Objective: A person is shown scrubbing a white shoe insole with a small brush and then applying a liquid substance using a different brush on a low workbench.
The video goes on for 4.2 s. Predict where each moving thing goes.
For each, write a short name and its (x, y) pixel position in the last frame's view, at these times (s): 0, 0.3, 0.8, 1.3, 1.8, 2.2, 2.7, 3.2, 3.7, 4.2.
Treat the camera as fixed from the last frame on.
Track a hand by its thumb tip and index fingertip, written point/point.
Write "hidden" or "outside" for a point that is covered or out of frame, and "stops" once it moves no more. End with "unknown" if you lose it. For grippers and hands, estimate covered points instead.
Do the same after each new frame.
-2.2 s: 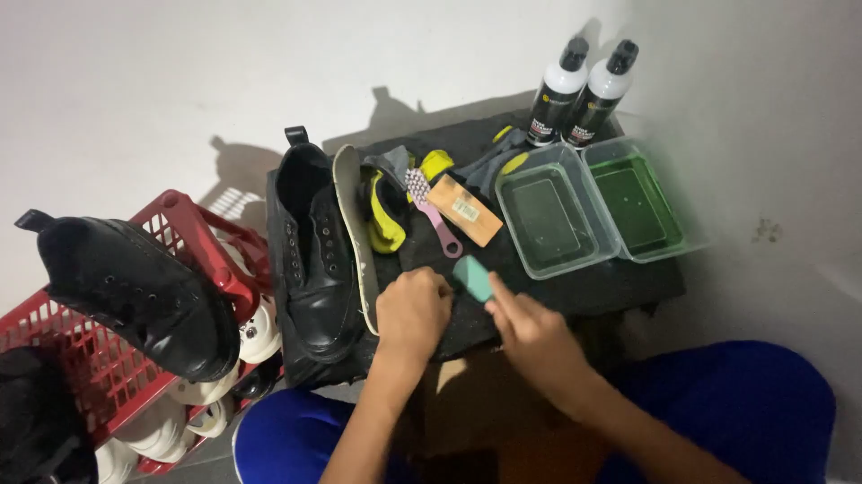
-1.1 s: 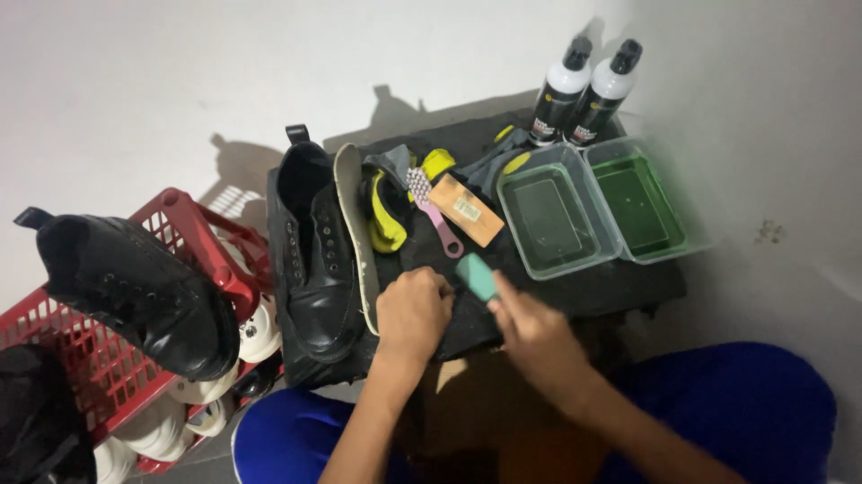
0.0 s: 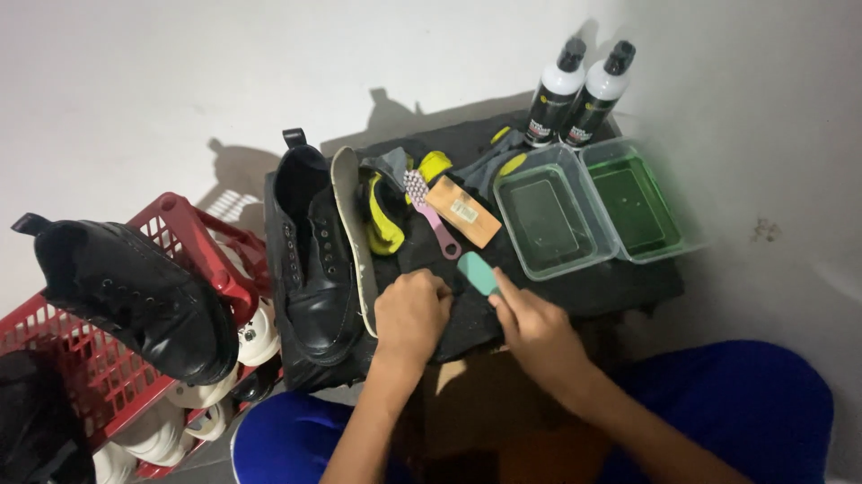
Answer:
teal scrub brush: (482, 277) (479, 279) (484, 273) (473, 285) (470, 293) (478, 284) (472, 292) (475, 287) (485, 278) (485, 274)
right hand: (493, 301)/(489, 265) (495, 306)/(488, 271) (499, 298)/(501, 268) (494, 313)/(488, 278) (483, 318)/(479, 281) (492, 307)/(487, 273) (490, 322)/(487, 288) (493, 315)/(494, 281) (502, 301)/(494, 267) (500, 300)/(495, 265)

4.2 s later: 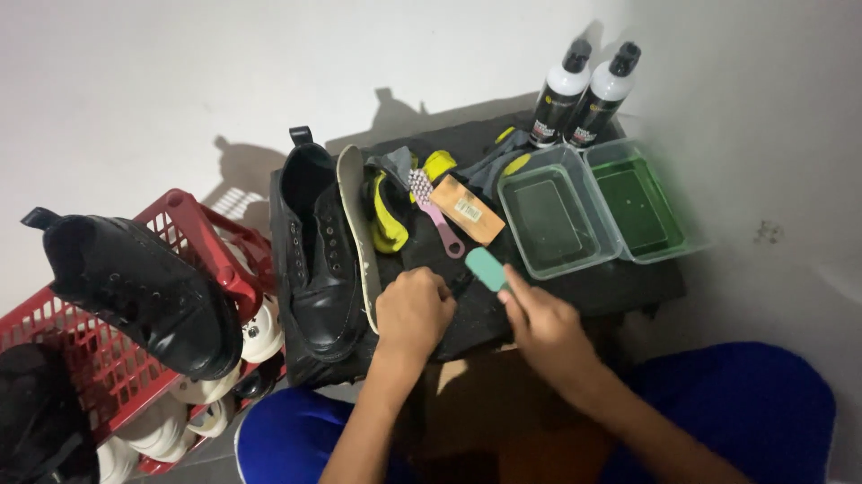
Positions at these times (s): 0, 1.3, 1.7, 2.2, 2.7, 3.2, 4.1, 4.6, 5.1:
teal scrub brush: (489, 273) (483, 283) (491, 275) (475, 293) (486, 281) (494, 273) (482, 283) (492, 274) (478, 290)
right hand: (504, 299)/(500, 263) (500, 314)/(497, 277) (508, 302)/(508, 271) (492, 320)/(488, 287) (504, 311)/(504, 277) (511, 299)/(513, 270) (502, 314)/(498, 276) (507, 301)/(511, 273) (495, 318)/(491, 285)

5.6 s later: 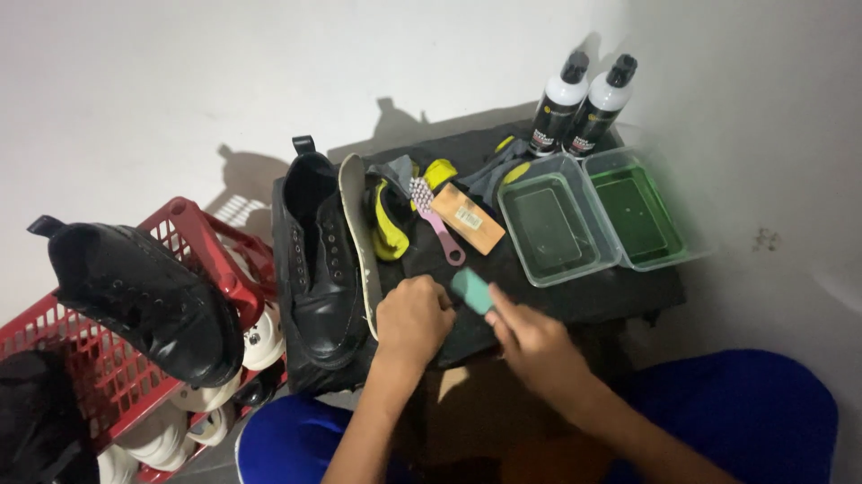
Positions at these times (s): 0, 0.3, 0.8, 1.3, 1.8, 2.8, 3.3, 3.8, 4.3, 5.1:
teal scrub brush: (475, 293) (476, 296) (504, 274) (501, 278) (491, 291) (489, 288) (478, 298) stops
left hand: (439, 309)/(437, 310) (437, 315)/(441, 311) (442, 314)/(441, 307) (442, 307)/(443, 298) (441, 300)/(442, 292) (442, 309)/(445, 303) stops
right hand: (496, 324)/(491, 286) (492, 323)/(485, 282) (515, 299)/(518, 261) (511, 297)/(512, 262) (503, 313)/(499, 279) (504, 315)/(506, 284) (495, 325)/(493, 292) (490, 330)/(488, 295) (490, 329)/(488, 291) (494, 324)/(496, 289)

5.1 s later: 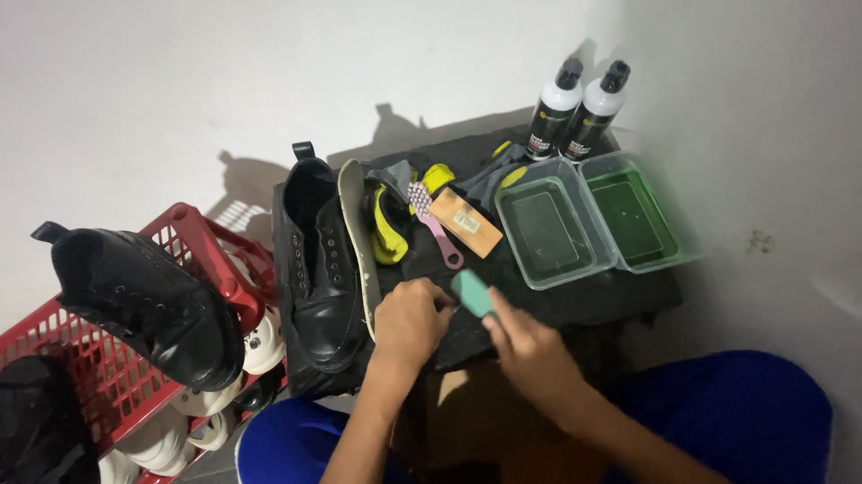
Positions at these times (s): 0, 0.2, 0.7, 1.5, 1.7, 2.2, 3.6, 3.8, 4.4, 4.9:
teal scrub brush: (475, 296) (487, 285) (476, 297) (474, 300) (490, 284) (483, 291) (473, 302) (486, 293) (507, 273) (514, 270)
left hand: (442, 308)/(442, 307) (441, 307)/(441, 306) (441, 309)/(441, 308) (445, 309)/(441, 309) (443, 308)/(444, 309) (442, 307)/(443, 308) (443, 310)/(442, 309) (445, 311)/(441, 310) (435, 307)/(431, 310) (455, 309)/(457, 298)
right hand: (492, 322)/(495, 287) (501, 311)/(504, 279) (491, 326)/(491, 292) (491, 329)/(490, 296) (504, 311)/(510, 278) (500, 315)/(500, 284) (487, 330)/(491, 296) (500, 321)/(505, 287) (514, 301)/(524, 263) (517, 298)/(526, 262)

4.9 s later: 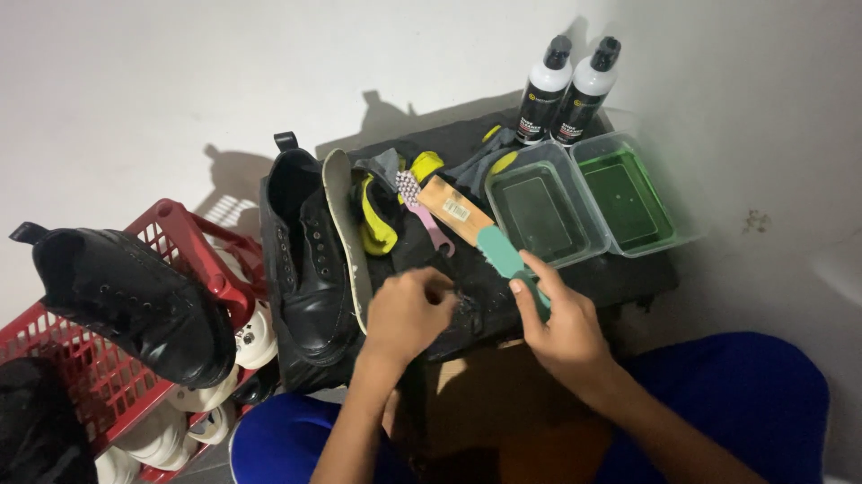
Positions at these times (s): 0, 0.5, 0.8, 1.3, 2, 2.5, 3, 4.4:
teal scrub brush: (506, 259) (500, 265) (476, 291) (478, 281) stops
left hand: (448, 302)/(450, 290) (436, 299)/(440, 276) (440, 299)/(430, 292) (436, 304)/(434, 305) stops
right hand: (509, 288)/(518, 251) (507, 289)/(513, 255) (489, 319)/(490, 282) (491, 313)/(494, 277) (491, 315)/(486, 280) (490, 305)/(489, 274) (492, 302)/(489, 273) (492, 306)/(484, 284)

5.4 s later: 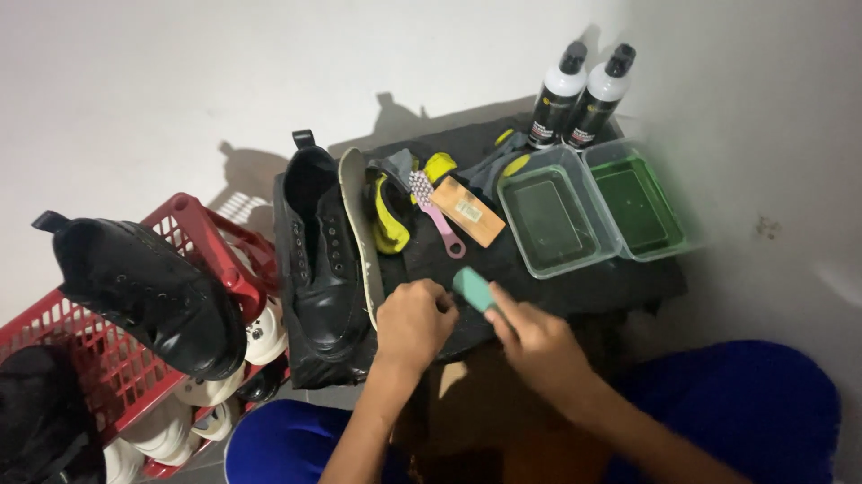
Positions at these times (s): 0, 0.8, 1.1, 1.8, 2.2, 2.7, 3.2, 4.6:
right hand: (497, 320)/(492, 287) (500, 315)/(500, 281) (501, 317)/(499, 281) (496, 325)/(492, 290) (506, 311)/(511, 283) (494, 324)/(490, 291) stops

